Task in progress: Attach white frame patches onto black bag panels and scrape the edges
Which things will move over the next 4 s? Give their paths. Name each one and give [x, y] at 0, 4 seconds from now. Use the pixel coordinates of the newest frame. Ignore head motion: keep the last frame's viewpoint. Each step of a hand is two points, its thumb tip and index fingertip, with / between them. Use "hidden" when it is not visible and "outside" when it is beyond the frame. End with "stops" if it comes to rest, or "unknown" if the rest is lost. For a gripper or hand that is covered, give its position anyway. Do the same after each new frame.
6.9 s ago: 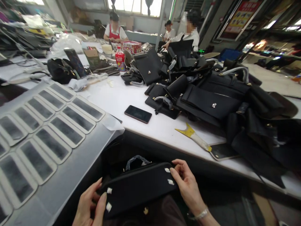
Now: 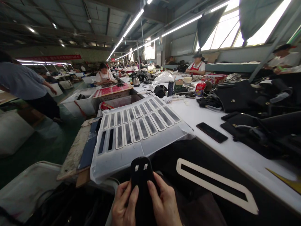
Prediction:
black bag panel with white studs: [142, 191] [137, 202]
right hand: [149, 181]/[145, 172] [138, 186]/[142, 173]

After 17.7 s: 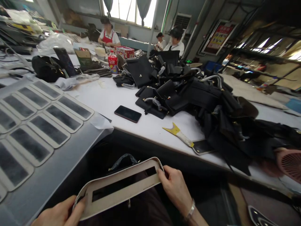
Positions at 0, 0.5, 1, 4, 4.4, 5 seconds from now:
black bag piece with cream slotted frame: [122, 187] [123, 187] [131, 183] [129, 175] stops
right hand: [159, 167]/[164, 181] [160, 165]/[162, 176] [155, 169]/[157, 175] unknown

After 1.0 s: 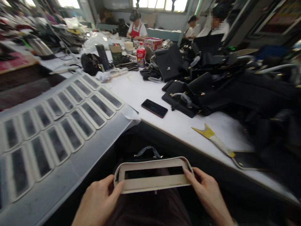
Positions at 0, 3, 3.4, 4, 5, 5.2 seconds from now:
black bag piece with cream slotted frame: [153, 175] [151, 166] [151, 166] [151, 166] [147, 179] [149, 177]
black piece with white-framed grey patch: [20, 173] hidden hidden [129, 223] [153, 168] [148, 171]

